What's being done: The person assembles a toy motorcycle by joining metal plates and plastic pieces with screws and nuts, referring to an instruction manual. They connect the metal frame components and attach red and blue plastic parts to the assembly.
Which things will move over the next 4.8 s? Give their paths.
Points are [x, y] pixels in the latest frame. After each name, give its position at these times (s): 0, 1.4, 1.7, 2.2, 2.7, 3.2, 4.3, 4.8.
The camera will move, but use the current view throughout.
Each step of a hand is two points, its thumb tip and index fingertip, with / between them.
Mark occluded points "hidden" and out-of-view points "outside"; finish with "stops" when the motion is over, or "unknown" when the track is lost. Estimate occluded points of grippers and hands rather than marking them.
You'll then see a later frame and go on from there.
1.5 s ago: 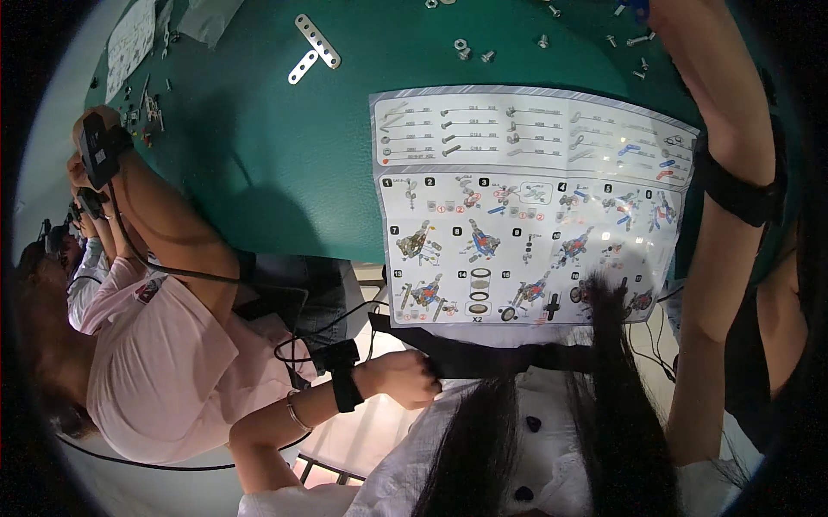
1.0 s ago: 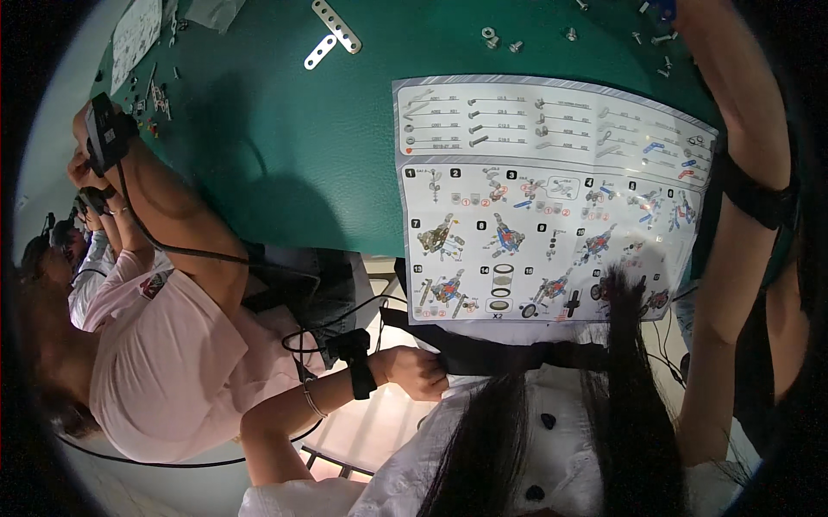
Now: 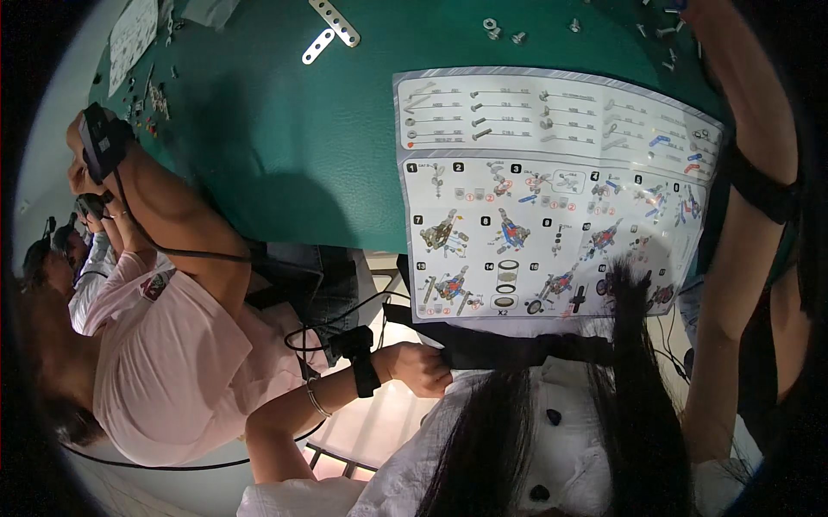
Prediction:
left hand: [442, 383]/[429, 375] [423, 358]/[425, 357] [420, 355]/[425, 353] [426, 375]/[428, 367] [433, 375]/[426, 371] [435, 377]/[428, 372] [431, 375]/[427, 370] [428, 376]/[428, 369]

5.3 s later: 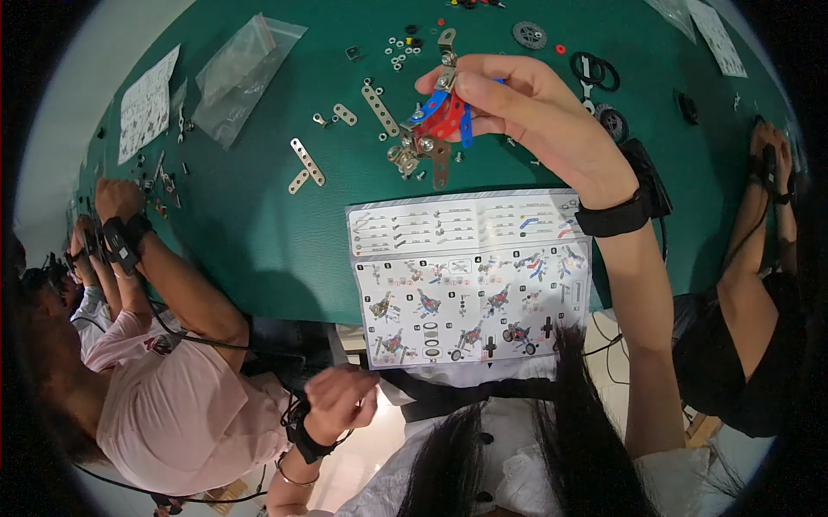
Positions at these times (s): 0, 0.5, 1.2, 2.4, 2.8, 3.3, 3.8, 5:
red, blue and metal toy motorcycle frame assembly: [442, 121] [425, 154] [407, 172] [393, 191] [399, 180] [415, 170] [447, 159] [350, 151]
left hand: [377, 389]/[374, 383] [340, 273]/[314, 232] [391, 228]/[376, 197] [391, 237]/[354, 183] [389, 240]/[352, 188] [392, 218]/[378, 167] [423, 203]/[413, 134] [440, 177]/[363, 104]
right hand: [464, 85]/[428, 89] [445, 124]/[410, 124] [433, 152]/[424, 146] [419, 179]/[402, 172] [428, 170]/[407, 159] [425, 162]/[407, 143] [430, 135]/[413, 99] [467, 173]/[462, 138]

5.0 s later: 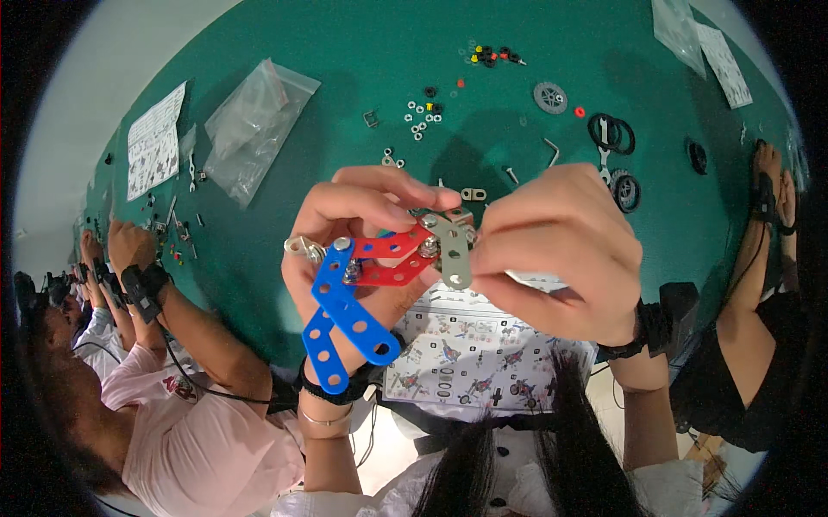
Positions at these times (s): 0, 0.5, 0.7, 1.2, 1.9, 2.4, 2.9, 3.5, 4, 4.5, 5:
red, blue and metal toy motorcycle frame assembly: [382, 262] [390, 294] [405, 320] [387, 344] [396, 348] [388, 343] [389, 343] [381, 335] [396, 313] [462, 275] [467, 237]
left hand: [463, 290]/[393, 221] [451, 313]/[450, 247] [453, 333]/[460, 282] [442, 343]/[434, 328] [428, 355]/[453, 305] [447, 336]/[434, 323] [436, 354]/[447, 311] [443, 318]/[439, 306] [443, 310]/[429, 269] [446, 293]/[438, 227] [442, 277]/[444, 230]
right hand: [484, 270]/[484, 257] [476, 290]/[460, 311] [472, 311]/[456, 342] [452, 349]/[457, 359] [465, 344]/[478, 327] [456, 349]/[466, 350] [456, 343]/[460, 355] [460, 342]/[471, 350] [460, 329]/[439, 216] [472, 253]/[464, 218] [487, 240]/[478, 203]

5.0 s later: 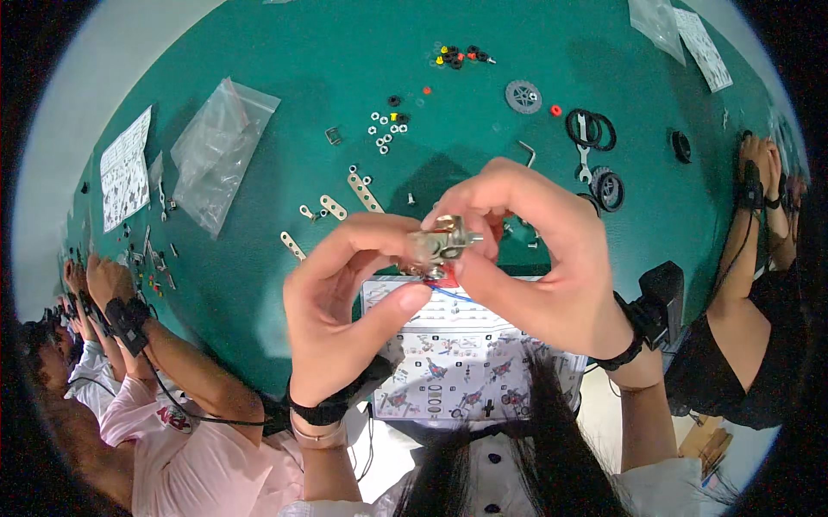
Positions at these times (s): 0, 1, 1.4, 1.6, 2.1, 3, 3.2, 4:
red, blue and metal toy motorcycle frame assembly: [440, 258] [448, 248] [444, 253] [445, 254] [448, 257] [444, 256] [429, 256] [418, 281]
left hand: [417, 302]/[415, 252] [409, 289]/[386, 238] [407, 293]/[379, 242] [409, 295]/[380, 243] [412, 299]/[377, 245] [415, 303]/[376, 247] [396, 283]/[370, 223] [409, 276]/[399, 246]
right hand: [461, 260]/[448, 223] [434, 272]/[411, 228] [436, 272]/[410, 236] [439, 272]/[412, 238] [438, 280]/[413, 241] [438, 277]/[405, 239] [439, 281]/[404, 239] [450, 258]/[451, 239]

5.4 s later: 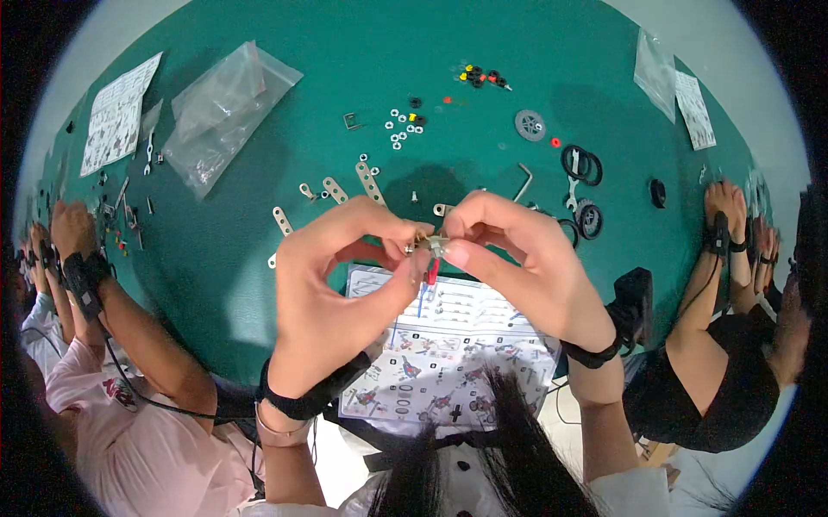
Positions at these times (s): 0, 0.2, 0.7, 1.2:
red, blue and metal toy motorcycle frame assembly: [428, 261] [426, 263] [418, 252] [437, 227]
left hand: [418, 258]/[413, 238] [419, 253]/[412, 244] [432, 213]/[411, 218] [424, 216]/[420, 202]
right hand: [455, 254]/[455, 246] [451, 250]/[459, 237] [461, 236]/[475, 216] [461, 219]/[464, 206]

